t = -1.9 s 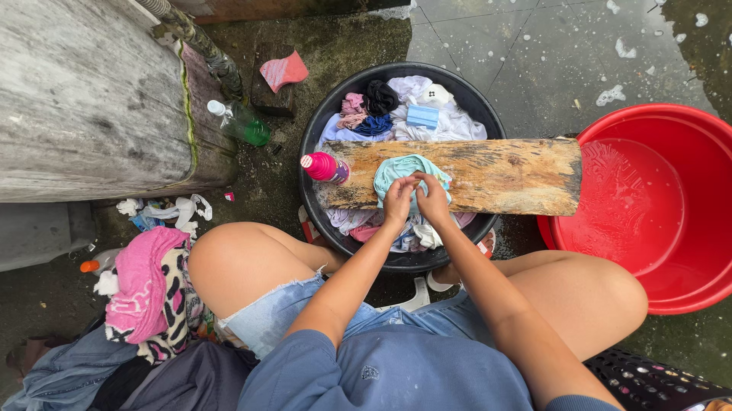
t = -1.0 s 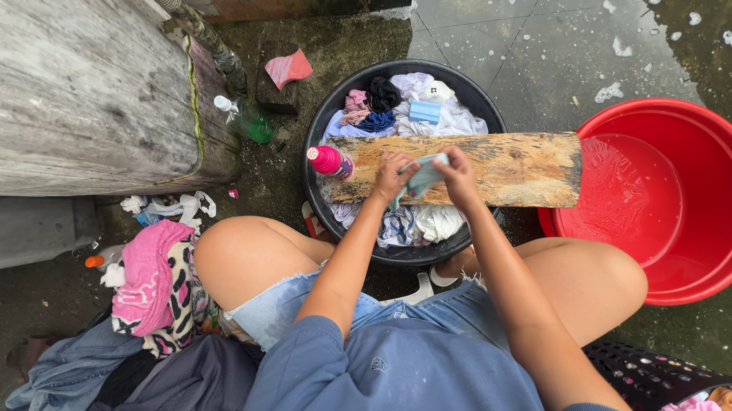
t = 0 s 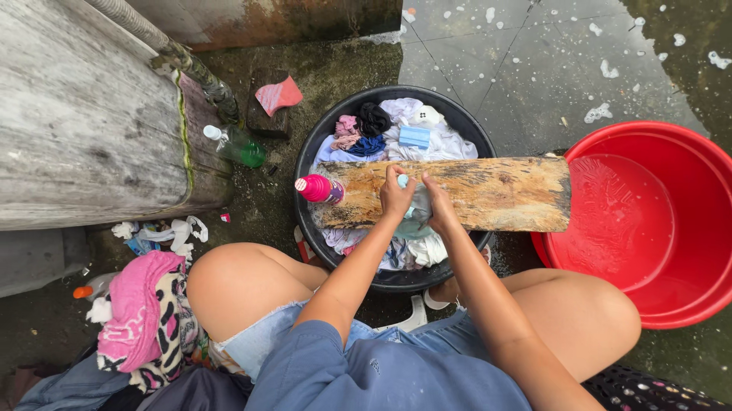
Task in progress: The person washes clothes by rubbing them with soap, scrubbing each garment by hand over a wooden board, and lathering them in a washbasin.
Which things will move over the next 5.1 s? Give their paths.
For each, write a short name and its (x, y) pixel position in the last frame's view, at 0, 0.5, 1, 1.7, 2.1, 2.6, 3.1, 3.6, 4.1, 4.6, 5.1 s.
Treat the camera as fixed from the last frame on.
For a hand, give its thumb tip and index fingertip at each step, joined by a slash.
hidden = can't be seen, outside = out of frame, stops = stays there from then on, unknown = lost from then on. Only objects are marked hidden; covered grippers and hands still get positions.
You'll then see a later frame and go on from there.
mint green garment: (415, 209) (417, 201) (426, 174) (422, 215) (411, 203) (415, 218) (398, 214) (407, 233) (379, 227) (384, 240) (396, 226)
blue soap bar: (414, 137) (420, 131) (426, 175) (372, 186) stops
left hand: (411, 177)/(402, 176) (417, 144)/(440, 132) (426, 174)/(416, 164) (420, 193)/(422, 183) (424, 187)/(423, 198) (411, 180)/(403, 166) (422, 190)/(419, 201) (416, 219)/(410, 221) (398, 202)/(395, 211) (376, 255)/(372, 247) (397, 222)/(396, 219)
right hand: (427, 178)/(420, 186) (435, 171)/(421, 180) (438, 163)/(424, 162) (421, 208)/(419, 211) (441, 199)/(425, 214) (415, 215)/(410, 221) (425, 199)/(412, 203) (416, 217)/(415, 221) (407, 207)/(396, 212) (406, 267)/(397, 248) (420, 214)/(416, 216)

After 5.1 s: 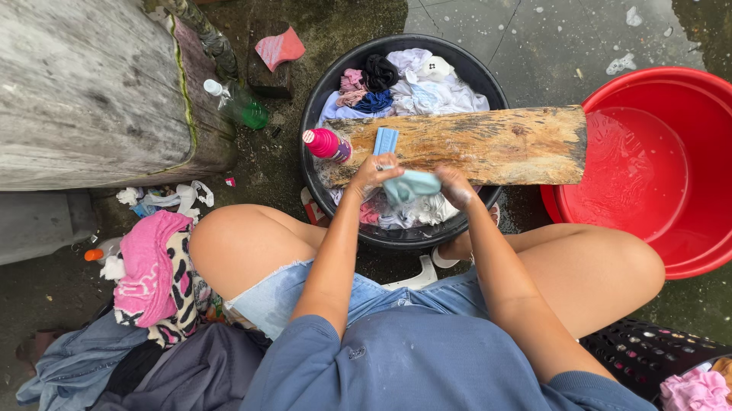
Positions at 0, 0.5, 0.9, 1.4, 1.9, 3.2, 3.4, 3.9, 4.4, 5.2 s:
mint green garment: (409, 186) (396, 162) (399, 178) (424, 168) (400, 174) (441, 180) (413, 175) (423, 169) (424, 167) (431, 167)
left hand: (411, 180)/(409, 178) (435, 145)/(436, 146) (383, 138)/(384, 145) (416, 157)/(417, 161) (417, 137)/(417, 150) (439, 163)/(429, 161) (389, 151)/(400, 149) (430, 168)/(442, 176) (423, 159)/(419, 153) (376, 192)/(380, 194)
right hand: (433, 173)/(428, 177) (434, 145)/(420, 141) (422, 147)/(418, 166) (442, 143)/(438, 152) (430, 148)/(414, 153) (436, 157)/(420, 164) (430, 153)/(416, 159) (418, 137)/(415, 149) (461, 140)/(441, 148) (423, 194)/(419, 180)

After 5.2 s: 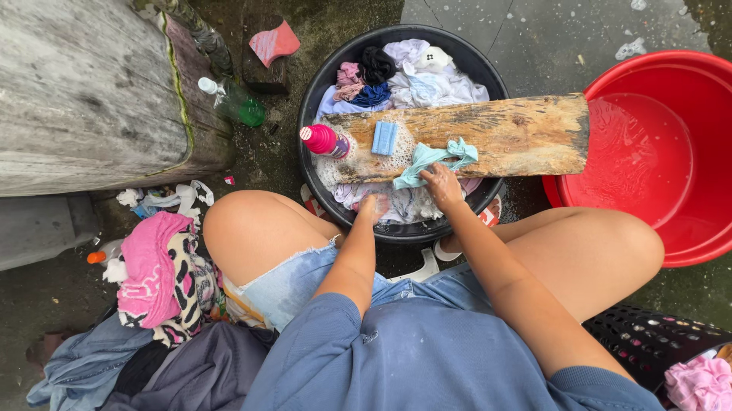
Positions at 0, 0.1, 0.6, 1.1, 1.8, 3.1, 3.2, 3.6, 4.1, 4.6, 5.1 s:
mint green garment: (432, 160) (434, 156) (413, 153) (421, 161) (428, 173) (409, 154) (410, 155) (391, 175) (409, 162) (413, 160) (421, 173)
left hand: (378, 186)/(382, 188) (400, 178)/(407, 179) (463, 141)/(455, 153) (415, 129)/(413, 133) (438, 166)/(441, 163) (408, 135)/(415, 135) (406, 139)/(406, 144) (433, 147)/(426, 162) (389, 148)/(411, 136) (427, 148)/(418, 153) (407, 147)/(413, 152)
right hand: (425, 188)/(421, 174) (423, 178)/(422, 171) (445, 115)/(443, 136) (442, 139)/(431, 143) (408, 149)/(405, 161) (425, 143)/(418, 150) (441, 134)/(428, 140) (429, 137)/(412, 147) (422, 134)/(415, 136) (433, 145)/(416, 150) (428, 150)/(426, 156)

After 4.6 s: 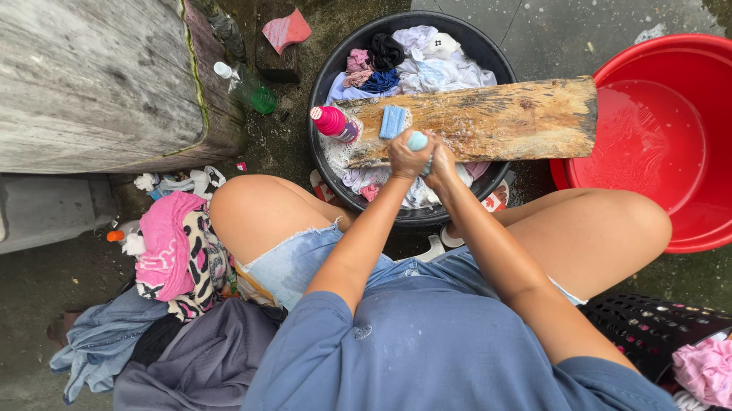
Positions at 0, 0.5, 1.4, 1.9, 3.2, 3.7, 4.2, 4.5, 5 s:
mint green garment: (420, 148) (427, 160) (421, 169) (421, 161) (418, 178) (416, 176) (418, 154) (406, 146) (415, 135)
left hand: (433, 135)/(425, 140) (414, 134)/(419, 139) (421, 131)/(424, 145) (409, 144)/(439, 150) (396, 166)/(394, 172) (425, 156)/(430, 165) (417, 125)/(413, 142) (414, 136)/(418, 143) (427, 143)/(424, 140)
right hand: (439, 134)/(423, 139) (434, 137)/(432, 144) (437, 143)/(430, 144) (416, 147)/(418, 137) (416, 197)/(415, 187) (415, 181)/(413, 172) (425, 128)/(422, 135) (398, 142)/(390, 131) (416, 94)/(411, 115)

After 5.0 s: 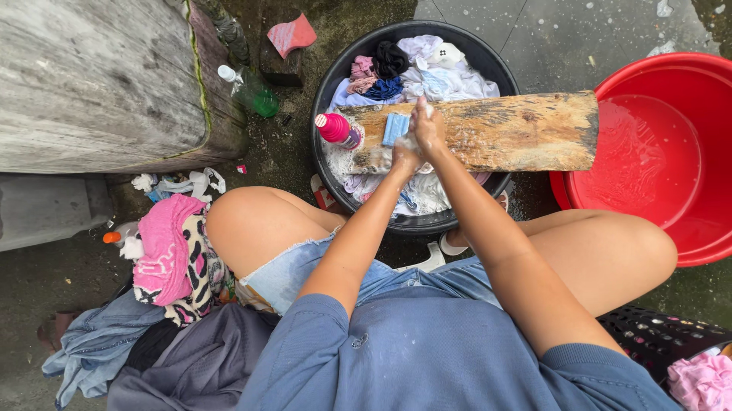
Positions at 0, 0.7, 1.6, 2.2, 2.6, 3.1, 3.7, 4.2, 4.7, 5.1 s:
mint green garment: (416, 137) (418, 154) (611, 146) stops
white and blue patterned underwear: hidden hidden (403, 203) (397, 193) (433, 138) (423, 163) (415, 132) (412, 157) stops
left hand: (429, 146)/(425, 142) (418, 161)/(421, 136) (406, 200)/(406, 178) (403, 175)/(404, 178) (392, 130)/(402, 138) (412, 133)/(412, 150) (381, 109)/(389, 113) (422, 122)/(426, 140) (400, 115)/(399, 139) (420, 131)/(420, 129)
right hand: (420, 96)/(414, 117) (439, 129)/(429, 124) (394, 209)/(390, 189) (392, 191)/(392, 185) (477, 103)/(457, 98) (425, 131)/(415, 133) (437, 115)/(435, 119) (417, 131)/(413, 143) (414, 145)/(411, 144) (425, 131)/(414, 135)

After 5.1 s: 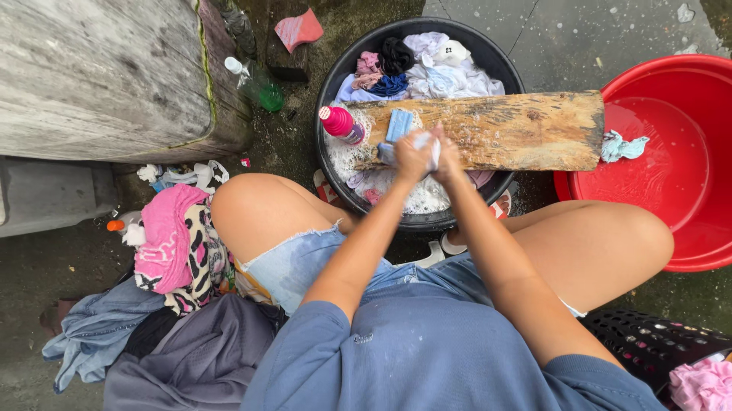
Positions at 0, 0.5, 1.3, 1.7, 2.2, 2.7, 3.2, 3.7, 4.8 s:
white and blue patterned underwear: (416, 151) (411, 158) (411, 150) (412, 152) (421, 160) (415, 149) (421, 151) (422, 155) (388, 141)
left hand: (429, 126)/(428, 124) (403, 119)/(399, 135) (410, 113)/(417, 131) (401, 108)/(400, 133) (418, 115)/(416, 136) (418, 105)/(415, 131) (422, 120)/(425, 146) (427, 122)/(426, 147) (373, 125)/(331, 124)
right hand: (433, 127)/(422, 131) (421, 137)/(411, 143) (424, 131)/(414, 133) (426, 132)/(412, 141) (433, 135)/(422, 139) (430, 128)/(417, 133) (441, 125)/(426, 133) (439, 138)/(425, 136) (386, 116)/(386, 119)

